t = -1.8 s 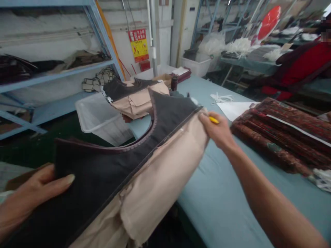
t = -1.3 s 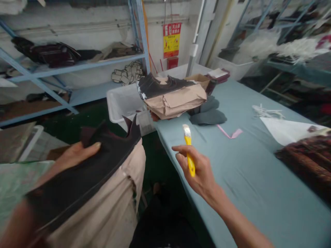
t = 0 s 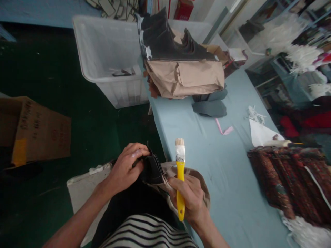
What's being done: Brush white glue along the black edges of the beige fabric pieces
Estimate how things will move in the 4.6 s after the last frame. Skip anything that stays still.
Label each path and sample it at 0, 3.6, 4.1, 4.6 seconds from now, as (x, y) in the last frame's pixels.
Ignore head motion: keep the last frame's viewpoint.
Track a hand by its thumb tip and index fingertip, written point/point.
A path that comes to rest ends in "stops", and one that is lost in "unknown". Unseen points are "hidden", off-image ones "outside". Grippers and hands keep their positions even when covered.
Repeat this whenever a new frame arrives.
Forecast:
stack of beige fabric pieces with black edges: (164, 178) hidden hidden (211, 223)
yellow-handled glue brush: (180, 179) outside outside outside
right hand: (172, 183)/(165, 184) outside unknown

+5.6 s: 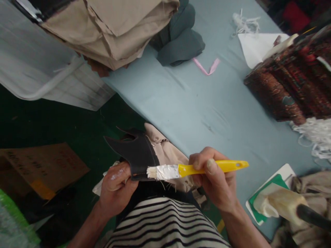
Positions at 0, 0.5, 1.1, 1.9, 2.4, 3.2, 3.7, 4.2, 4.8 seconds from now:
stack of beige fabric pieces with black edges: (153, 153) (157, 148) (154, 147) (138, 143) (135, 141) (138, 146) (139, 144) (138, 143) (134, 142)
yellow-handled glue brush: (197, 169) (203, 155) (184, 148) (158, 141) (172, 128) (153, 123) (142, 127) (156, 125) (181, 131)
left hand: (136, 170)/(140, 182) (145, 167)/(150, 178) (144, 166)/(147, 180) (126, 165)/(124, 182) (125, 164)/(123, 179) stops
right hand: (207, 161)/(195, 172) (208, 145)/(198, 156) (188, 135)/(182, 150) (160, 130)/(159, 145) (176, 115)/(173, 130) (142, 121)/(156, 135) (131, 118)/(144, 136) (147, 113)/(156, 128) (178, 137)/(168, 138)

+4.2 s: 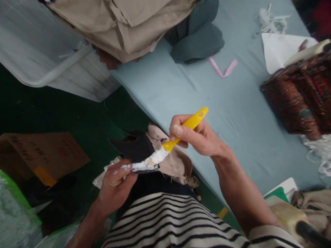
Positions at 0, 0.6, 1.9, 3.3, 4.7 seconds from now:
yellow-handled glue brush: (176, 139) (229, 172) hidden hidden hidden
right hand: (170, 128)/(173, 140) (230, 184)/(206, 173) unknown

